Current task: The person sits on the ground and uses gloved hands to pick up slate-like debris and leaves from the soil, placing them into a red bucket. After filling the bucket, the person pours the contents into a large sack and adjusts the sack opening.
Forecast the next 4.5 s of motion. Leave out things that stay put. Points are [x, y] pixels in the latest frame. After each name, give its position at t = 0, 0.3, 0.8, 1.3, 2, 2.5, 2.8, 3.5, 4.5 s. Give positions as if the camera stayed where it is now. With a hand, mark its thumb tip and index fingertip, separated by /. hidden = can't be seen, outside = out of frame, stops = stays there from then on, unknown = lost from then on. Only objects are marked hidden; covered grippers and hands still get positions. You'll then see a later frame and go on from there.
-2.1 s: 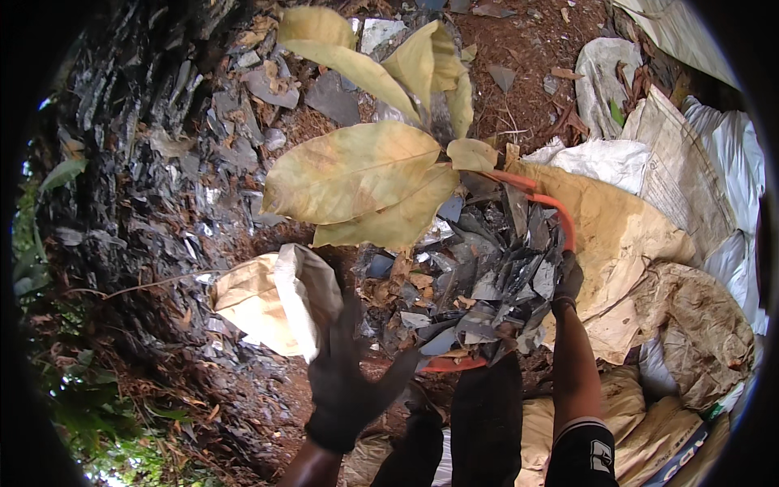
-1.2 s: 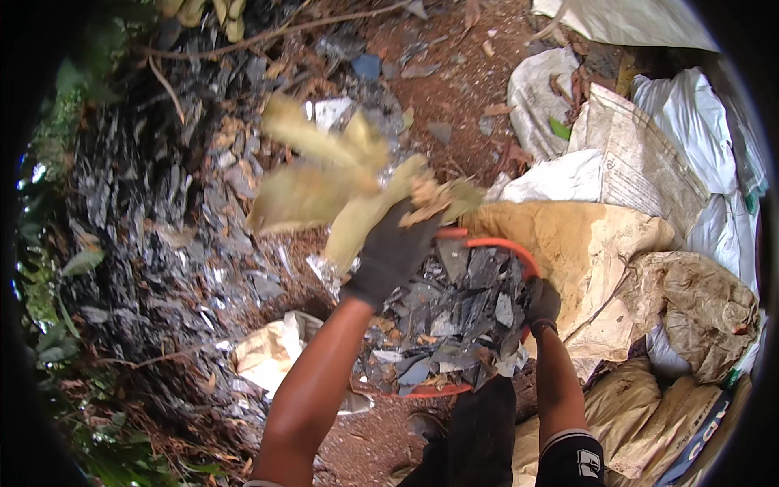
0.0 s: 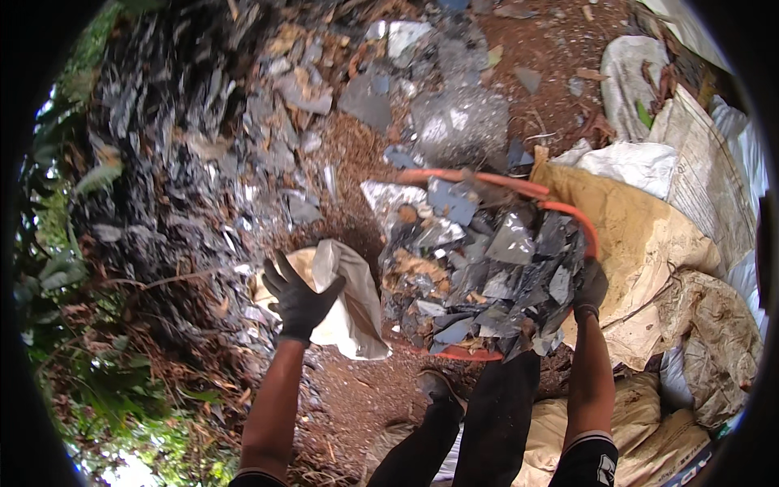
red plastic scoop basin: [484, 262] [495, 253] [470, 267] [483, 269] [490, 252] [508, 254] [494, 259] [498, 272] [513, 369]
tan sack with white lining: [331, 296] [322, 302] [332, 238] [398, 161] [366, 200] [374, 266] [381, 261] [423, 205] [425, 305]
load of slate fragments: [481, 262] [487, 259] [470, 267] [493, 273] [493, 264] [513, 262] [500, 265] [514, 275] [447, 375]
left hand: [342, 283]/[283, 246] [346, 296]/[321, 261] [352, 182]/[360, 166] [475, 214]/[456, 145] [375, 308]/[351, 289] [479, 367]/[457, 358] [445, 277]/[407, 234] [502, 228]/[484, 174] [413, 382]/[416, 379]
right hand: [588, 262]/[584, 266] [593, 259]/[589, 262] [586, 261]/[581, 267] [581, 260]/[579, 270] [593, 257]/[588, 258] [588, 256]/[583, 265] [585, 257]/[583, 270] [576, 260]/[574, 273] [503, 429]/[528, 439]

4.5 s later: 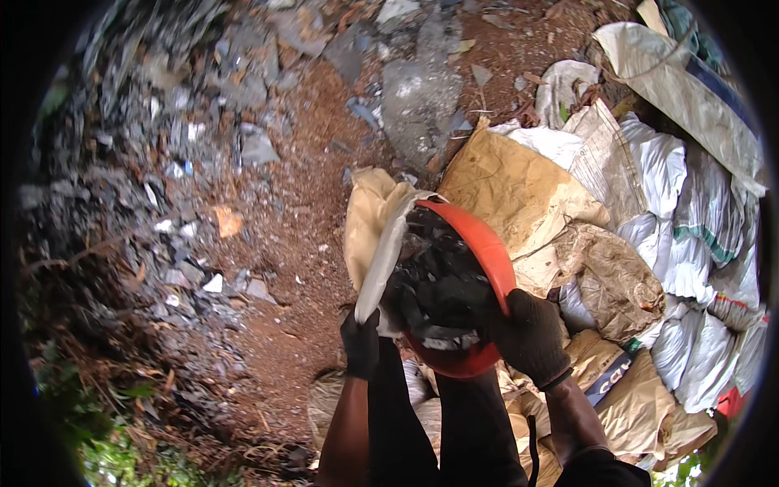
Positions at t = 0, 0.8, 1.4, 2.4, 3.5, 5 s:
red plastic scoop basin: [460, 286] [392, 324] [321, 367] [199, 347] [219, 338] [219, 338]
tan sack with white lining: [377, 237] [361, 252] [334, 273] [368, 276] [351, 289] [365, 315]
load of slate fragments: [436, 282] [347, 315] [329, 323] [386, 285] [365, 305] [363, 316]
left hand: [375, 309]/[374, 307] [377, 319]/[363, 314] [347, 336]/[341, 333] [389, 325]/[382, 318] [364, 346]/[358, 338] [348, 352]/[346, 342]
right hand: [492, 314]/[510, 320] [388, 361]/[407, 366] [330, 388]/[340, 398] [236, 258]/[220, 254] [391, 274]/[387, 257] [406, 308]/[403, 294]

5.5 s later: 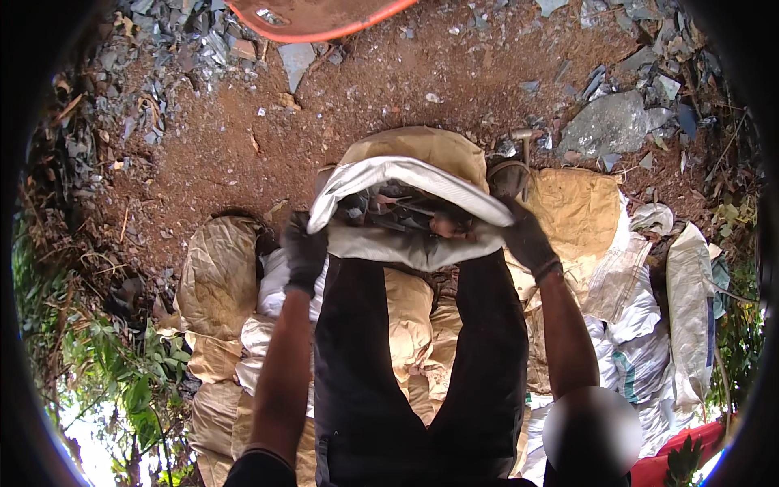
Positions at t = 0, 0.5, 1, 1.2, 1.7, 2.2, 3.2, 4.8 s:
tan sack with white lining: [408, 197] [414, 200] [413, 205] [404, 194] [414, 216] [416, 222] [426, 224] [367, 298]
load of slate fragments: [402, 211] [415, 223] [408, 223] [399, 192] [393, 220] [372, 211] [358, 186] [370, 226]
left hand: [324, 221]/[319, 222] [341, 237]/[334, 230] [385, 260]/[376, 251] [339, 250]/[336, 249] [336, 256]/[310, 230] [332, 231]/[321, 223] [420, 196]/[452, 164] [431, 308]/[438, 299]
right hand: [503, 226]/[500, 207] [500, 233]/[511, 221] [481, 258]/[488, 247] [504, 239]/[510, 222] [502, 263]/[516, 243] [513, 304]/[519, 297] [383, 267]/[379, 271] [300, 293]/[308, 292]

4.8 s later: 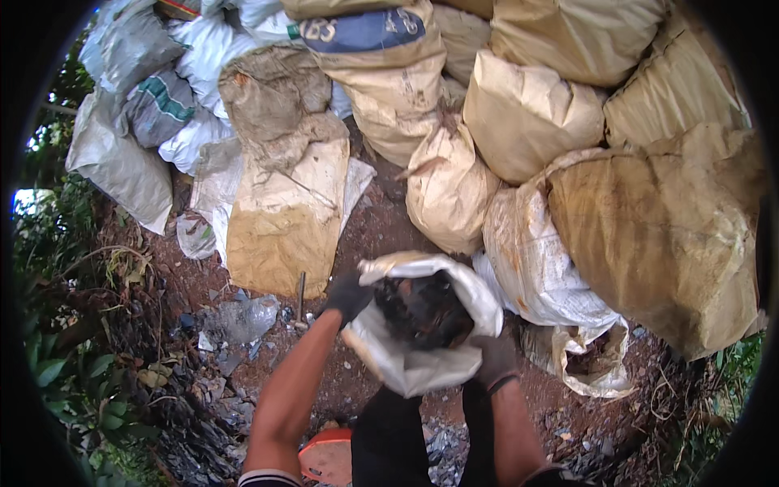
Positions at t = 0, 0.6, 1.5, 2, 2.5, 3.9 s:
tan sack with white lining: [422, 320] [434, 296] [494, 356] [506, 354] [510, 357] [499, 358]
load of slate fragments: [422, 310] [430, 292] [492, 351] [493, 351] [503, 343] [503, 343]
left hand: [373, 285]/[371, 275] [415, 322]/[404, 320] [468, 386]/[453, 378] [445, 364]/[436, 347] [494, 354]/[513, 339] [377, 404]/[358, 390]
right hand: [469, 354]/[469, 342] [472, 311]/[488, 304] [539, 361]/[544, 356] [579, 338]/[583, 333] [504, 404]/[509, 382] [491, 354]/[492, 354]

